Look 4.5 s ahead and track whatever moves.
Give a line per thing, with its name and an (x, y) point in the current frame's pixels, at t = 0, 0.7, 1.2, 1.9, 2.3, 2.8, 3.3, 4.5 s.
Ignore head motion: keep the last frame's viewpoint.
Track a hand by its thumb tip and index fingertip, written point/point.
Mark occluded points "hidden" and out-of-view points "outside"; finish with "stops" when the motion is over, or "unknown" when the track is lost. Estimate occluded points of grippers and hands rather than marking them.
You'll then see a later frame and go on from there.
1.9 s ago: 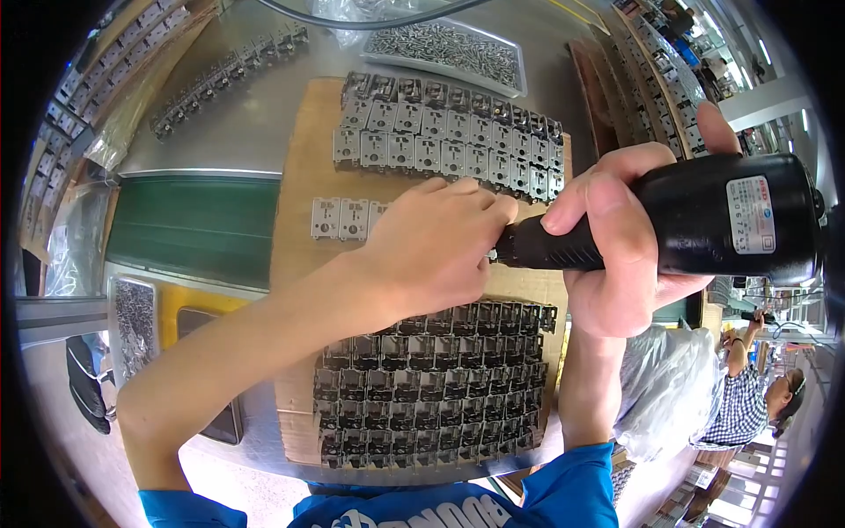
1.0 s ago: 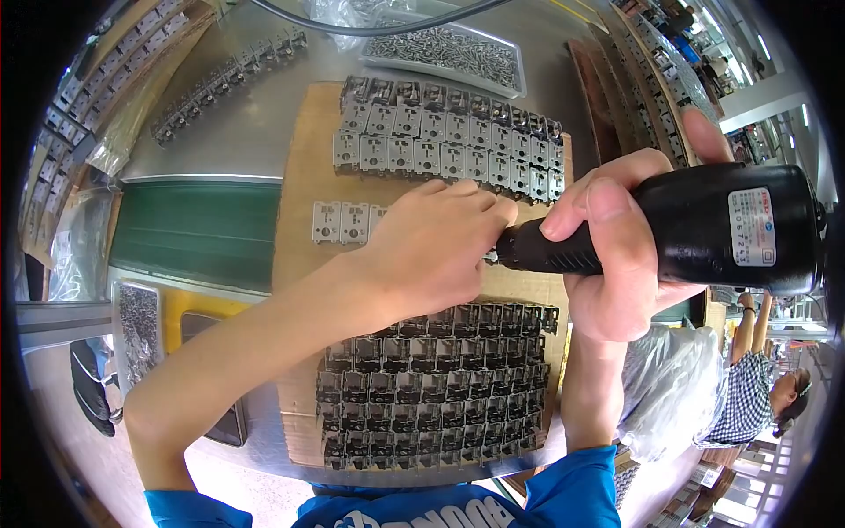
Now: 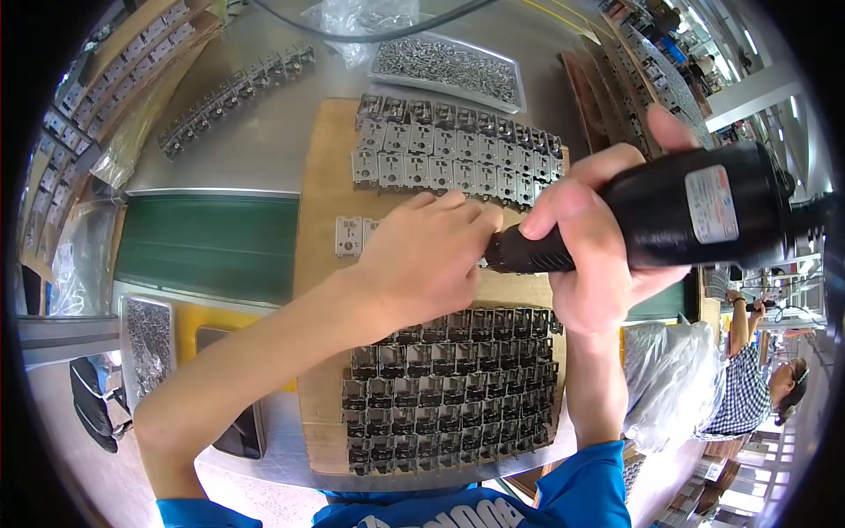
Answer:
black electric screwdriver: (647, 218) (649, 198) (644, 223) (630, 216) (616, 196) (614, 198) (621, 257) (623, 209)
left hand: (465, 253)/(483, 229) (458, 257)/(488, 225) (462, 252)/(487, 227) (442, 252)/(466, 226) (441, 255)/(470, 224) (439, 253)/(472, 221) (447, 251)/(470, 224) (429, 253)/(446, 224)
right hand: (570, 180)/(650, 95) (565, 171)/(635, 83) (575, 191)/(648, 103) (551, 169)/(628, 90) (538, 159)/(619, 69) (538, 174)/(621, 69) (543, 181)/(641, 84) (537, 169)/(629, 55)

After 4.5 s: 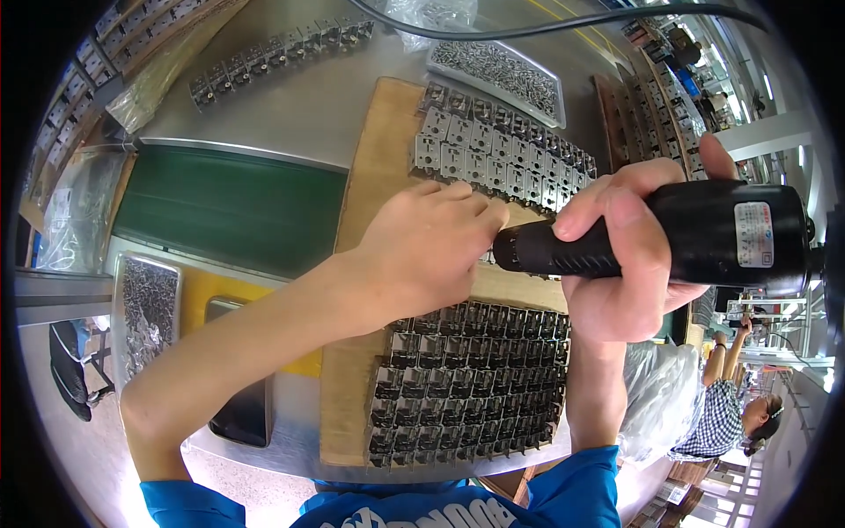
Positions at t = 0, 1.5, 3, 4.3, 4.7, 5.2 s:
black electric screwdriver: (673, 238) (652, 254) (644, 206) (680, 203) (616, 199) (613, 211)
left hand: (466, 248)/(486, 222) (456, 254)/(485, 224) (438, 249)/(472, 215) (412, 250)/(449, 217) stops
right hand: (621, 195)/(694, 117) (599, 204)/(689, 129) (566, 162)/(654, 75) (592, 156)/(666, 71) (512, 152)/(631, 52) (513, 147)/(630, 53)

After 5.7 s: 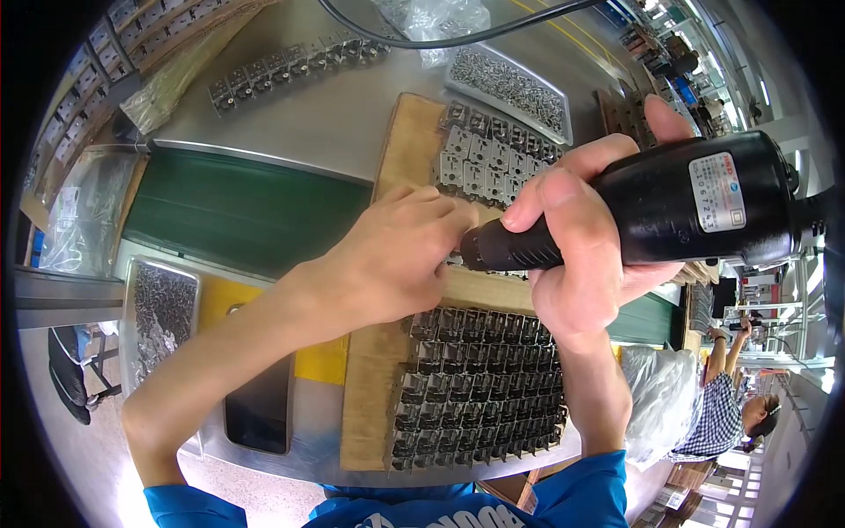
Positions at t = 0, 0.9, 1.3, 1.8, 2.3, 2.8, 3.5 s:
black electric screwdriver: (636, 211) (631, 220) (635, 187) (608, 187) (618, 180) (612, 187) (622, 191)
left hand: (433, 257)/(470, 231) (432, 255)/(468, 226) (409, 256)/(443, 225) (413, 255)/(451, 217) (413, 253)/(448, 215) (412, 254)/(452, 215) (411, 260)/(452, 212)
right hand: (564, 172)/(634, 92) (553, 176)/(641, 86) (557, 153)/(626, 61) (524, 156)/(595, 51) (532, 145)/(584, 51) (526, 150)/(550, 82) (545, 154)/(593, 64)

